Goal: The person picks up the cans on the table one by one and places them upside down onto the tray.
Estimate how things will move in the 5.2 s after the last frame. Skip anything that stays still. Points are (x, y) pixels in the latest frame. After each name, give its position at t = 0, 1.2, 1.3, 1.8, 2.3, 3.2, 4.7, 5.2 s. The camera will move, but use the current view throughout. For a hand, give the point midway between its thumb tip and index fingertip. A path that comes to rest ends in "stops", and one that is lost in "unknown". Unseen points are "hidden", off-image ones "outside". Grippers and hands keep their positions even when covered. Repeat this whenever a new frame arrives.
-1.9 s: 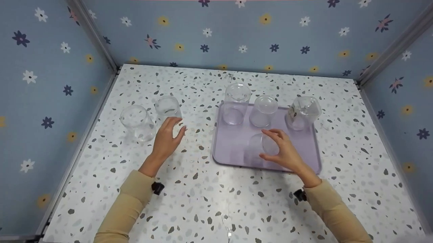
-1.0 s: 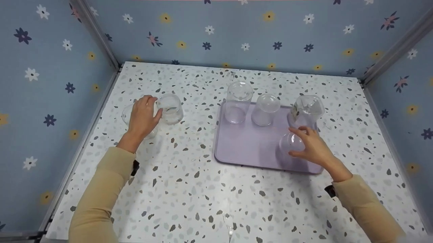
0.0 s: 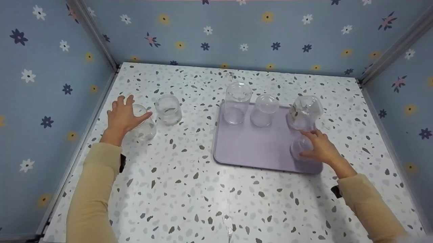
tall clear plastic can: (139, 123) (139, 123) (139, 123) (141, 125) (152, 130) (174, 132) (208, 135) (220, 137)
left hand: (137, 102) (137, 107) (136, 107) (136, 109) (145, 114) (162, 114) (191, 122) (201, 124)
right hand: (296, 140) (297, 139) (297, 138) (294, 135) (287, 133) (275, 127) (259, 131) (252, 134)

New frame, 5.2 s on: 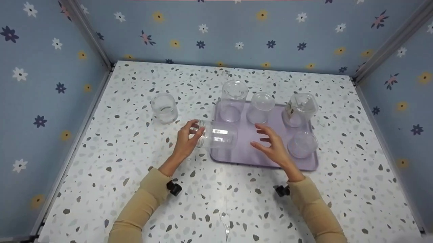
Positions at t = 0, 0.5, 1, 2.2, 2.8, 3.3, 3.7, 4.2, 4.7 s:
tall clear plastic can: (216, 134) (225, 137) (233, 140) (238, 141) (248, 140) (256, 142) (262, 143) (267, 141) (266, 137)
left hand: (197, 122) (203, 123) (210, 126) (212, 124) (203, 117) (186, 108) (176, 102) (169, 98) (167, 97)
right hand: (249, 131) (244, 136) (245, 136) (246, 136) (250, 134) (253, 135) (256, 135) (260, 131) (257, 128)

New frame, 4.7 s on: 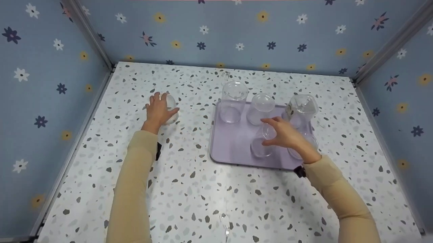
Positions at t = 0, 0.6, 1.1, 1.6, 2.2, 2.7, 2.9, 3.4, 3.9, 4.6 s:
medium clear plastic can: (165, 109) (165, 109) (166, 108) (166, 109) (170, 111) (181, 115) (186, 116) (198, 118) (210, 120) (223, 127)
left hand: (168, 98) (166, 97) (165, 97) (165, 97) (166, 99) (176, 102) (180, 104) (189, 107) (197, 109) (206, 115)
right hand: (257, 129) (254, 128) (254, 129) (254, 126) (253, 122) (256, 117) (255, 116) (252, 115) (243, 118) (235, 121)

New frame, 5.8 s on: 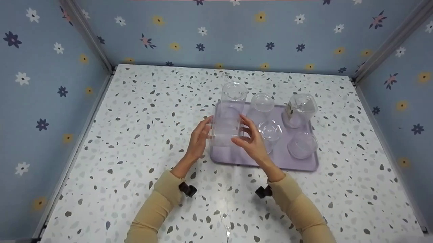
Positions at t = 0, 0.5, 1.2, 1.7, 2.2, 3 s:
left hand: (206, 118) (202, 117) (200, 115) (198, 109) (192, 101) (194, 91)
right hand: (231, 124) (228, 128) (220, 131) (218, 128) (217, 127) (230, 106)

